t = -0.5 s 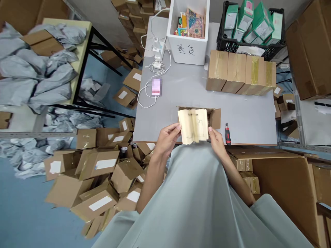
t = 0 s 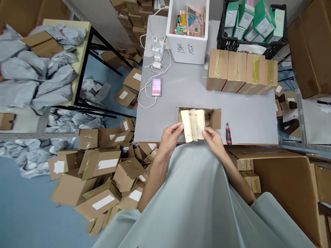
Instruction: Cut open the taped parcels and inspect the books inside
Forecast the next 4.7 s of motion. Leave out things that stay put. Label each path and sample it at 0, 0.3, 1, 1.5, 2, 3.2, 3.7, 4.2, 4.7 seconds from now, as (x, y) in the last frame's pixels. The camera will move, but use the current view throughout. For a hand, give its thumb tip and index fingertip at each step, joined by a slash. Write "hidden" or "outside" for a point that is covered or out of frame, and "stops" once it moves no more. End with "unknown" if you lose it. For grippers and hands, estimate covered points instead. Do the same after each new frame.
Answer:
small book with yellow and pink cover: (193, 125) (193, 124) (194, 121) (195, 120) (196, 119) (200, 119) (201, 118) (200, 120) (202, 121)
left hand: (185, 124)/(188, 123) (184, 123)/(186, 123) (182, 120)/(183, 122) (180, 118)/(182, 119) (186, 119)/(183, 113) (201, 123)/(199, 123) (188, 120)/(186, 121) (189, 122)/(188, 125) (199, 129)/(195, 125)
right hand: (202, 131)/(198, 131) (203, 130)/(199, 129) (211, 126)/(205, 125) (212, 125)/(205, 123) (211, 125)/(205, 124) (203, 128)/(202, 124) (216, 125)/(213, 124) (211, 127)/(209, 125) (213, 126)/(208, 124)

